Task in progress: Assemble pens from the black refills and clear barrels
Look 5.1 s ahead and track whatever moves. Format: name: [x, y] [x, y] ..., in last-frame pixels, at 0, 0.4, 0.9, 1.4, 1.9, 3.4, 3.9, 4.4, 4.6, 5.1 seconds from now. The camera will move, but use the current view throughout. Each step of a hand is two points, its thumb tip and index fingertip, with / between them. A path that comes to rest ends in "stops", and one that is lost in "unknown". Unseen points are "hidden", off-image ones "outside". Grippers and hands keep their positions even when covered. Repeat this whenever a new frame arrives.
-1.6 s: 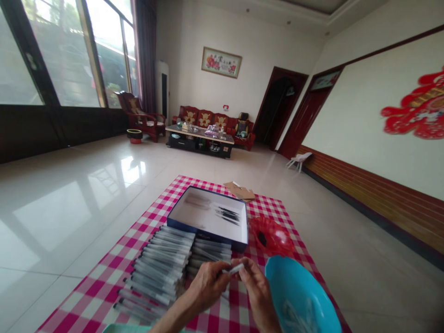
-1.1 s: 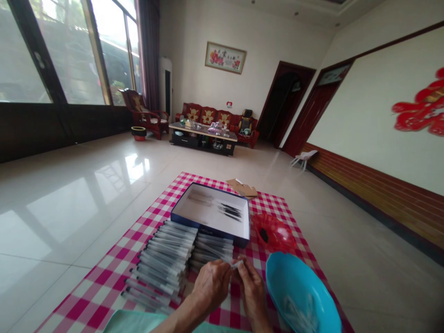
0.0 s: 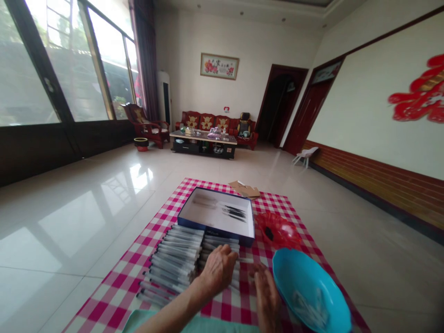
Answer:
capped clear pen: [239, 260] [228, 253] hidden hidden hidden hidden hidden hidden hidden hidden
clear pen barrel: hidden hidden hidden hidden hidden hidden [208, 194] [206, 204] [206, 205] [192, 206]
left hand: [232, 260]/[236, 264] [224, 252]/[229, 256] [221, 254]/[225, 258] [219, 296]/[219, 303] [219, 286]/[221, 290] [210, 205]/[209, 201] [211, 200]/[211, 197] [208, 205]/[209, 205] [207, 207]/[205, 212] [197, 204]/[196, 198]
right hand: [257, 273]/[257, 264] [258, 272]/[255, 265] [251, 274]/[251, 267] [246, 281]/[246, 268] [241, 296]/[238, 271] unknown

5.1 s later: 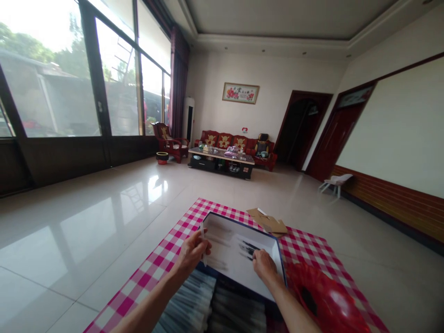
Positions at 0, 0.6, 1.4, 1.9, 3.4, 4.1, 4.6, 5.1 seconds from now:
clear pen barrel: [203, 242] [228, 264] outside [250, 332] outside outside outside outside
black pen refill: [251, 253] [258, 258] [296, 310] [270, 316] hidden hidden hidden hidden
left hand: [209, 241]/[209, 231] [229, 264]/[235, 263] outside outside/[260, 329] outside outside outside outside
right hand: [251, 258]/[253, 258] [262, 266]/[257, 258] [290, 320]/[286, 308] [262, 326]/[258, 317] [265, 259]/[260, 258] [301, 293]/[303, 293] [304, 293]/[308, 292] [305, 283]/[301, 282]

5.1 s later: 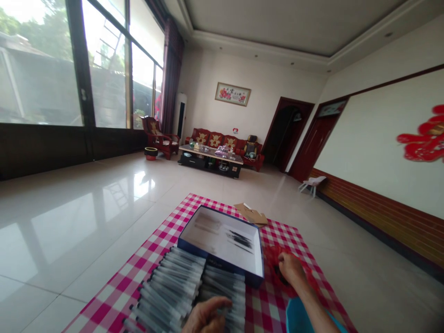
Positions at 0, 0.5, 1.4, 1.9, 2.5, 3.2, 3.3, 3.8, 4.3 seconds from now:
clear pen barrel: [222, 313] [234, 306] [233, 298] [227, 301] [226, 301] [227, 300] [227, 300] [229, 302] [230, 305]
small black end plug: hidden [255, 281] [239, 288] [234, 295] [230, 300] [231, 300] [231, 301] [233, 302] [234, 306]
left hand: [226, 313]/[233, 307] [240, 311]/[244, 301] [237, 303]/[235, 298] [236, 304]/[234, 302] [223, 304]/[223, 321] [224, 301]/[223, 316] [224, 301]/[223, 316] [224, 304]/[224, 318] [225, 306]/[227, 315]
right hand: [278, 259]/[275, 259] [257, 287]/[255, 275] [244, 294]/[242, 283] [239, 298]/[235, 289] [234, 303]/[230, 296] [237, 298]/[233, 304] [237, 300]/[234, 305] [238, 298]/[236, 308] [238, 297]/[237, 315]

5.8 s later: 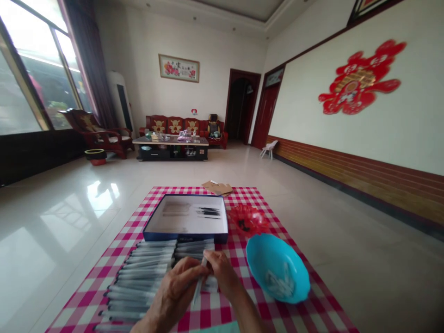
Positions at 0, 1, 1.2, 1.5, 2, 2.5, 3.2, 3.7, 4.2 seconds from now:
clear pen barrel: [200, 279] [210, 276] [211, 275] [211, 277] [212, 280] [211, 283] [207, 301] [208, 301] [206, 283]
clear pen cap: hidden hidden [264, 252] [229, 268] [228, 270] [221, 275] [217, 295] [215, 299] [216, 282]
left hand: [199, 278]/[211, 272] [204, 285]/[212, 276] [203, 285]/[212, 271] [203, 286]/[213, 273] [202, 291]/[213, 278] [203, 294]/[214, 284] [204, 305]/[202, 325] [203, 308]/[203, 318] [200, 287]/[202, 292]
right hand: [206, 247]/[202, 272] [282, 259]/[277, 258] [265, 252]/[260, 247] [230, 268]/[226, 264] [230, 268]/[228, 260] [225, 274]/[226, 265] [217, 295]/[216, 295] [214, 293]/[220, 310] [223, 283]/[225, 269]

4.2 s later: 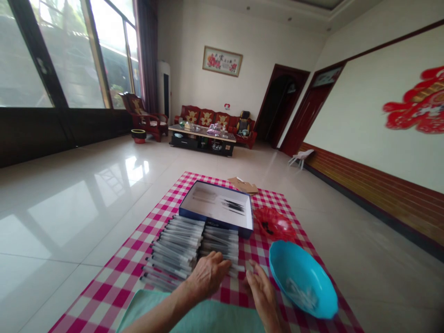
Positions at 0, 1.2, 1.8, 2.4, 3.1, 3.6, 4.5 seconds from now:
clear pen barrel: hidden hidden hidden [216, 198] [212, 200] [222, 211] [237, 260]
black pen refill: hidden hidden hidden hidden [229, 205] [239, 213] [256, 250]
left hand: [225, 267]/[226, 272] [217, 224]/[217, 229] [205, 210]/[204, 207] [212, 204]/[214, 200] [210, 204]/[213, 204] [222, 212]/[226, 208] [236, 265]/[245, 256]
right hand: [248, 272]/[248, 261] [257, 237]/[252, 239] [249, 239]/[244, 239] [249, 241]/[244, 239] [228, 208]/[229, 207] [242, 203]/[242, 196] [260, 246]/[270, 238]

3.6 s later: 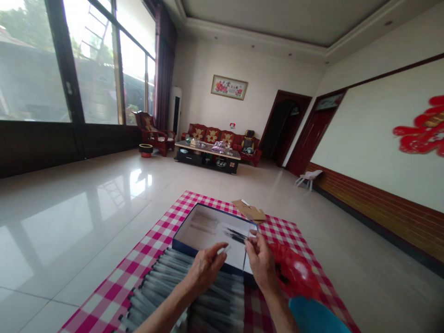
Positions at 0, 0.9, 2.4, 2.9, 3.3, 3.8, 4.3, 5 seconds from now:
clear pen barrel: [224, 251] outside [240, 329] outside outside outside outside outside
black pen refill: [246, 253] [270, 322] hidden hidden hidden hidden hidden hidden
small black end plug: hidden hidden hidden [263, 306] outside outside outside outside
left hand: [223, 253]/[228, 247] outside/[254, 332] outside/[242, 319] outside outside outside outside outside
right hand: [248, 240]/[249, 230] [277, 319]/[289, 301] unknown

